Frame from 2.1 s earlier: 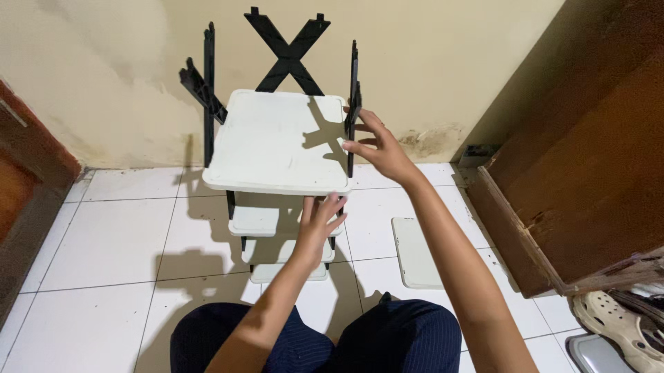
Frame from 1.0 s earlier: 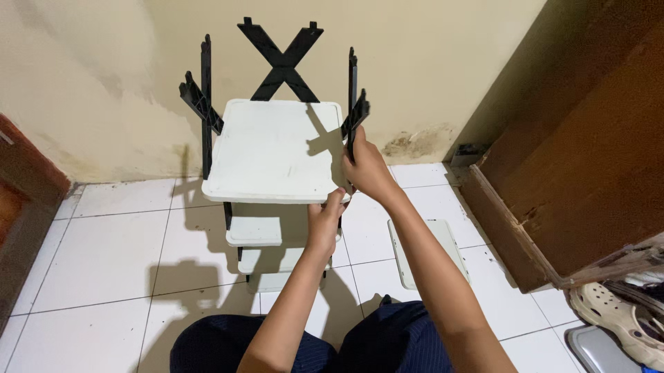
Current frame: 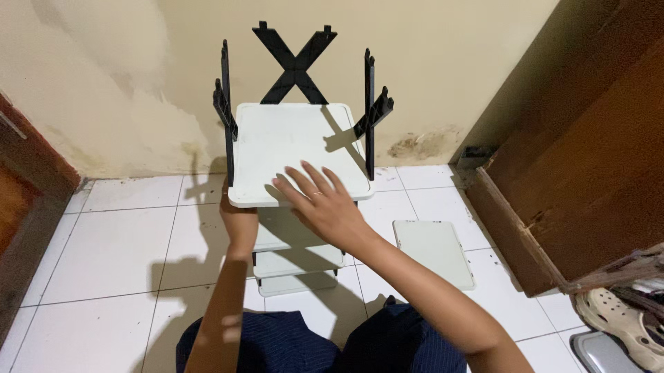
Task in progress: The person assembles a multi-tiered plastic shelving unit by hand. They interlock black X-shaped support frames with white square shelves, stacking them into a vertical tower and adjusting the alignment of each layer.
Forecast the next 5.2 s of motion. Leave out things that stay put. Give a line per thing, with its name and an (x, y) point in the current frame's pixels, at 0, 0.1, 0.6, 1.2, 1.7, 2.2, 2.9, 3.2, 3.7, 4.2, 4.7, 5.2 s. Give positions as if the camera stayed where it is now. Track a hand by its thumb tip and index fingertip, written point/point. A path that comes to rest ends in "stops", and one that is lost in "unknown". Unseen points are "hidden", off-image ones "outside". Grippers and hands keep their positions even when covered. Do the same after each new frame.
white square shelf with three black X-frames attached: (298, 152) (300, 150) (316, 119) (325, 32) (418, 92) (469, 182) (415, 243) (387, 268) (340, 288) (321, 266) (335, 282) (321, 299)
tiered white shelving tower with black X-frames: (299, 228) (299, 228) (299, 213) (294, 211) (294, 209) (278, 197) (267, 192) stops
left hand: (252, 186)/(243, 171) (254, 185)/(242, 170) (251, 186)/(245, 164) (246, 184)/(239, 163) (260, 209)/(238, 190) (233, 195)/(224, 178) (214, 203)/(166, 183) (300, 283)/(301, 258) (291, 297)/(302, 292) (303, 330)/(301, 309) outside/(293, 312) (328, 307)/(316, 242)
right hand: (296, 213)/(280, 181) (295, 198)/(268, 174) (312, 126)/(278, 110) (363, 36)/(354, 7) (416, 139)/(382, 135) (459, 231)/(437, 225) (404, 290)/(378, 274) (372, 319)/(353, 307) (365, 350)/(346, 327) (451, 306)/(399, 291) (416, 310)/(391, 286) (396, 336)/(372, 323)

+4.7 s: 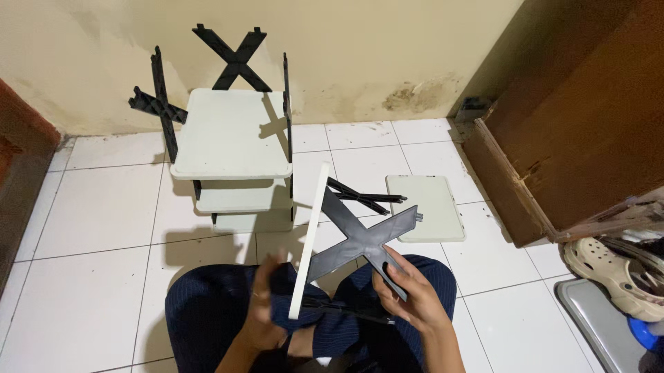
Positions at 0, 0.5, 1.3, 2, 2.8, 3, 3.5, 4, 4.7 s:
white square shelf with three black X-frames attached: (310, 240) (295, 257) (301, 251) (297, 258) (304, 236) (304, 251) (309, 259) (325, 275) (324, 275)
left hand: (284, 330)/(265, 269) (304, 264)/(291, 201) (298, 277)/(290, 208) (298, 294)/(280, 237) (320, 286)/(312, 233) (341, 295)/(310, 227) (382, 335)/(347, 250) (329, 274)/(298, 204) (324, 294)/(293, 225)
right hand: (392, 265)/(370, 243) (370, 290)/(349, 278) (355, 281)/(376, 310) (364, 309)/(378, 343) (337, 283)/(340, 259) (355, 280)/(342, 262) (384, 287)/(365, 265) (339, 311)/(345, 298) (342, 333)/(348, 317)

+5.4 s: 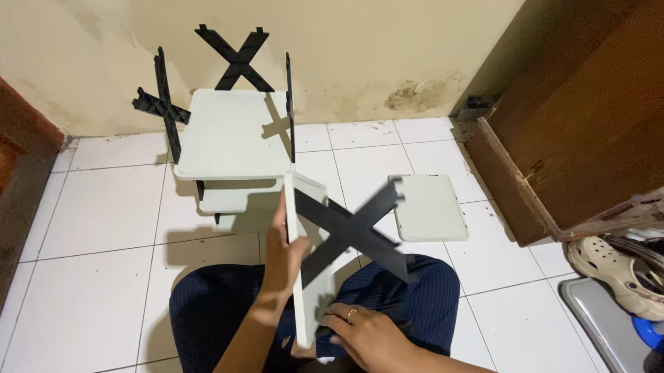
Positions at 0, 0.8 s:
white square shelf with three black X-frames attached: (308, 257) (321, 262)
left hand: (307, 240)/(291, 186) (327, 275)/(323, 210)
right hand: (337, 341)/(324, 320) (344, 273)/(344, 215)

